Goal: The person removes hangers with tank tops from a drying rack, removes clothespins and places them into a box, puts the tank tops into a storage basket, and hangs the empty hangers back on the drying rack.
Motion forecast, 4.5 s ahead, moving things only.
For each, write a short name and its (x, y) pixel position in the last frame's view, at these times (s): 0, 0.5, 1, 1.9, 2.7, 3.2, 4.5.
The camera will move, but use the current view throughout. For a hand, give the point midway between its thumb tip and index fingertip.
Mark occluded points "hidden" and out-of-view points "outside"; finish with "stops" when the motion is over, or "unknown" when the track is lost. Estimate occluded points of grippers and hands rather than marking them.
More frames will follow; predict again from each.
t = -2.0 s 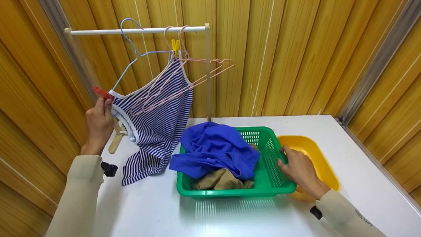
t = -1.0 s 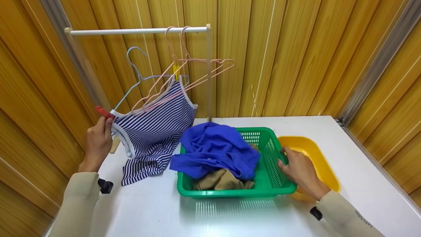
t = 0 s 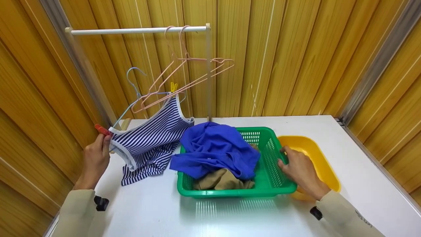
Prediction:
blue and white striped tank top: (155, 140) (155, 145) (154, 148) (155, 149) (155, 151) stops
light blue wire hanger: (139, 98) (141, 107) (139, 112) (137, 116) (143, 120) (149, 125) (144, 120)
yellow clothespin: (174, 88) (175, 98) (173, 103) (172, 105) (178, 108) (183, 115) (180, 109)
red clothespin: (103, 130) (105, 137) (104, 142) (100, 149) (104, 155) (109, 157) (104, 158)
left hand: (114, 141) (114, 148) (114, 151) (111, 159) (114, 164) (117, 167) (113, 166)

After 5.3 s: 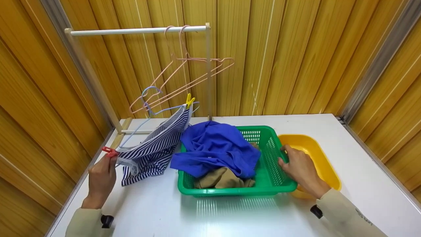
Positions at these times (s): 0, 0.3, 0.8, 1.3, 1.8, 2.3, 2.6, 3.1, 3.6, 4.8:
blue and white striped tank top: (158, 146) (161, 144) (165, 139) (172, 133) (184, 125) (196, 113) (205, 119) (213, 138) (212, 144) (211, 144)
light blue wire hanger: (151, 115) (155, 110) (167, 102) (176, 91) (186, 76) (194, 53) (214, 62) (230, 100) (231, 116) (236, 127)
yellow clothespin: (189, 101) (194, 94) (209, 87) (221, 76) (237, 59) (253, 33) (275, 47) (281, 97) (277, 115) (277, 132)
red clothespin: (110, 151) (113, 147) (122, 140) (127, 130) (135, 118) (139, 102) (156, 105) (178, 127) (183, 138) (190, 145)
left hand: (121, 158) (123, 154) (132, 148) (138, 137) (146, 125) (153, 111) (168, 116) (186, 139) (189, 150) (194, 157)
right hand: (284, 156) (284, 156) (284, 156) (284, 155) (284, 155) (284, 156) (284, 156) (283, 156) (284, 155) (289, 148)

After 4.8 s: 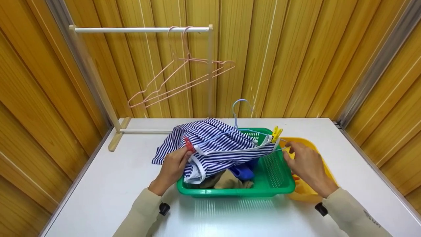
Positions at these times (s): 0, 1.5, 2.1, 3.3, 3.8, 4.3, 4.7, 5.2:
blue and white striped tank top: (210, 145) (210, 145) (209, 146) (209, 146) (209, 146) (207, 145) (203, 132) (210, 129)
yellow clothespin: (276, 134) (277, 138) (299, 129) hidden hidden hidden hidden hidden
right hand: (288, 151) (284, 136) (302, 129) (302, 160) (275, 145) (218, 148) (197, 145) (190, 146)

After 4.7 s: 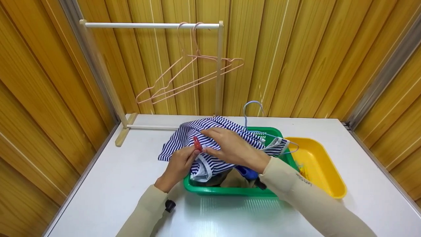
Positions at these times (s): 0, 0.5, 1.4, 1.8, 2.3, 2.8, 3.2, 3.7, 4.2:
blue and white striped tank top: (210, 130) (218, 127) (198, 137) (215, 143) stops
light blue wire hanger: (246, 130) (246, 130) (246, 130) (246, 116) (246, 130) stops
red clothespin: (197, 144) (197, 141) (206, 132) (236, 132) (298, 131) (310, 148) (307, 162) (317, 190) (317, 190)
right hand: (205, 143) (197, 144) (205, 138) (236, 135) (299, 132) (310, 149) (307, 161) (305, 149) (284, 144)

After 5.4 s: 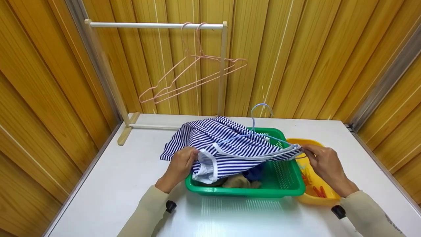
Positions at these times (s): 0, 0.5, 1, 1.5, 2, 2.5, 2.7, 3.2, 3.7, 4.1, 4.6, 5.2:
light blue wire hanger: (253, 133) (253, 134) (252, 132) (252, 132) (254, 132) (253, 134) (253, 133) (254, 134) (254, 134) (259, 130) (257, 124) (249, 126)
left hand: (201, 158) (199, 158) (199, 157) (199, 157) (199, 157) (217, 149) (223, 148) (213, 147) (197, 152) (185, 155) (185, 153) (201, 136)
right hand: (306, 151) (312, 154) (303, 163) (311, 155) (303, 151) (303, 152) (302, 152) (303, 152) (307, 153) (310, 153) (308, 153) (301, 152)

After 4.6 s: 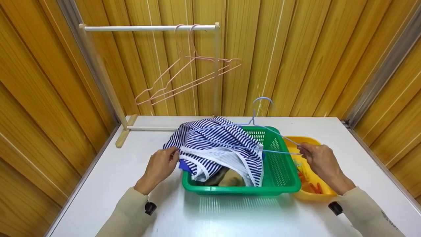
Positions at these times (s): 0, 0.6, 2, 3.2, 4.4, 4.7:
light blue wire hanger: (253, 124) (245, 126) (226, 121) (203, 104) (167, 83) (160, 79)
left hand: (182, 154) (197, 137) (186, 142) (167, 131) (145, 127) (143, 126)
right hand: (303, 151) (296, 151) (287, 157) stops

